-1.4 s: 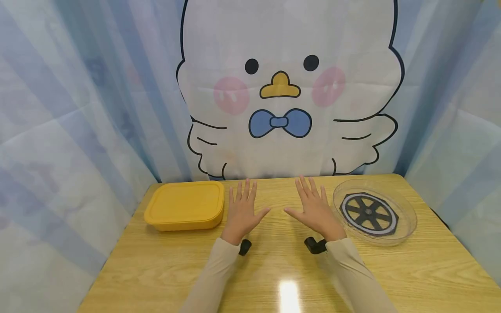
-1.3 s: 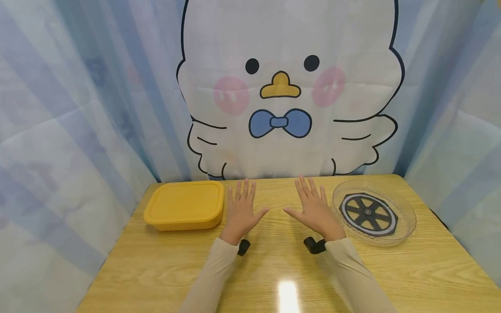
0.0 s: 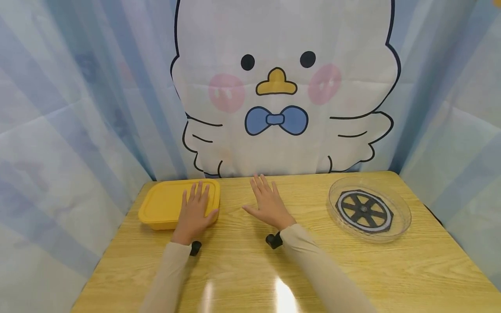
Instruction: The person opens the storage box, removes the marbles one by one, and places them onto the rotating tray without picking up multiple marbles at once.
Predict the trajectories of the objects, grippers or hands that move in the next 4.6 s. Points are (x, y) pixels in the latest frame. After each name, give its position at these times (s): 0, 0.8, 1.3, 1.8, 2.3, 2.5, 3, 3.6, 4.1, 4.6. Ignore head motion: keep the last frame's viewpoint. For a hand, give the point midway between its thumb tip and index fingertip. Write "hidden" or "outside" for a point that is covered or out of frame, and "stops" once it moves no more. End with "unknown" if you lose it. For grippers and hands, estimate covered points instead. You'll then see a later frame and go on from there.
yellow storage box: (180, 210) (180, 210) (180, 208) (186, 209) (202, 209) (205, 210) (218, 216) (235, 221) (247, 221) (259, 219)
yellow box lid: (179, 202) (179, 202) (180, 200) (185, 200) (201, 201) (205, 203) (218, 208) (234, 215) (246, 215) (259, 213)
left hand: (216, 197) (195, 200) (189, 202) (195, 204) (209, 206) (212, 207) (225, 212) (236, 216) (238, 217) (247, 213)
right hand: (248, 191) (209, 199) (200, 201) (207, 204) (221, 207) (228, 206) (241, 204) (253, 213) (265, 219) (276, 222)

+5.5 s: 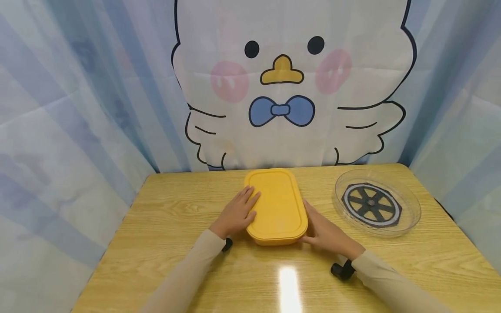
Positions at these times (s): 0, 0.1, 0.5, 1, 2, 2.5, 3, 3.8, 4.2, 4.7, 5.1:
yellow box lid: (276, 204) (276, 204) (280, 203) (284, 204) (283, 205) (284, 204) (285, 201) (282, 186) (261, 172) (226, 170) (199, 178)
left hand: (260, 200) (260, 200) (264, 200) (268, 201) (288, 237) (288, 235) (290, 226) (285, 205) (260, 179) (205, 165) (179, 178)
right hand: (299, 217) (299, 217) (297, 221) (300, 224) (301, 226) (301, 226) (301, 228) (301, 226) stops

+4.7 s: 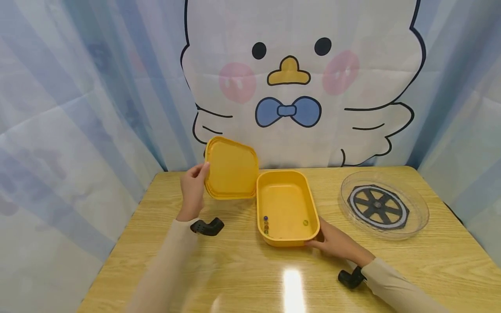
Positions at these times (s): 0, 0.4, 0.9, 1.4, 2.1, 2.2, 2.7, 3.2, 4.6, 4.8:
yellow storage box: (287, 209) (287, 207) (287, 207) (286, 206) (286, 207) (286, 207) (286, 207) (285, 207) (301, 216) (302, 216)
yellow box lid: (232, 170) (205, 176) (200, 188) (200, 199) (202, 202) stops
left hand: (212, 164) (186, 176) (178, 199) (177, 216) (162, 223) (163, 222) (216, 193) (263, 202) (274, 211) (274, 211)
right hand: (305, 224) (305, 223) (305, 221) (305, 222) (304, 221) (305, 222) (318, 215) (306, 201) (322, 213) (321, 210)

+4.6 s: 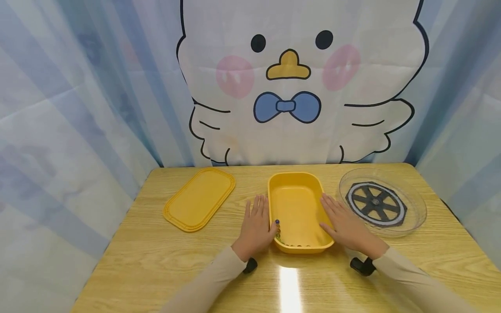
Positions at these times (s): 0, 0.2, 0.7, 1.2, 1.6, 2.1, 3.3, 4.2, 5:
blue marble: (277, 222) (277, 222) (277, 222) (277, 222) (276, 221) (276, 221) (302, 196) (356, 177) (365, 189)
left hand: (273, 208) (272, 208) (273, 208) (273, 209) (272, 208) (271, 196) (272, 192) unknown
right hand: (321, 210) (320, 207) (287, 203) (278, 217) (277, 221) (277, 222) (301, 197) (356, 178) (365, 190)

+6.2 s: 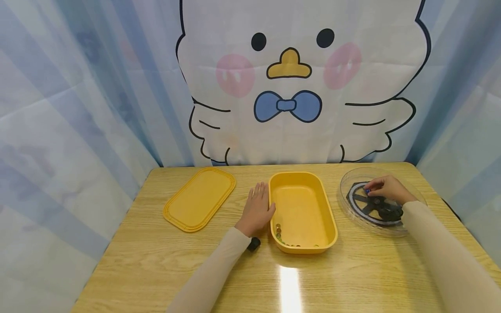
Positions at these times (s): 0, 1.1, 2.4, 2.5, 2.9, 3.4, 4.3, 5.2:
clear glass marble: (278, 226) (278, 226) (278, 226) (278, 226) (278, 226) (279, 227) (281, 224) (319, 185)
right hand: (365, 192) (342, 174) (280, 220) (279, 222) (279, 226) (279, 227) (282, 224) (319, 188)

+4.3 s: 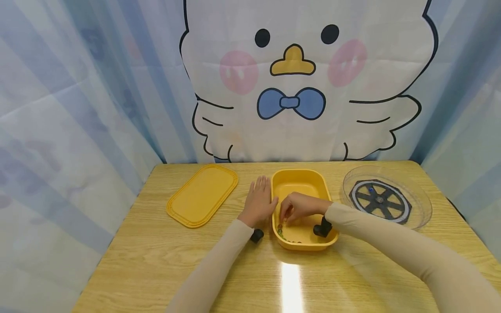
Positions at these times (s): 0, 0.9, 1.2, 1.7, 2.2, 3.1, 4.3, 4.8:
clear glass marble: (283, 222) (322, 183) (343, 174) (376, 174) (387, 183) (388, 192) stops
right hand: (284, 222) (322, 186) (343, 177) (374, 175) (385, 183) (387, 193) (388, 185) (375, 167)

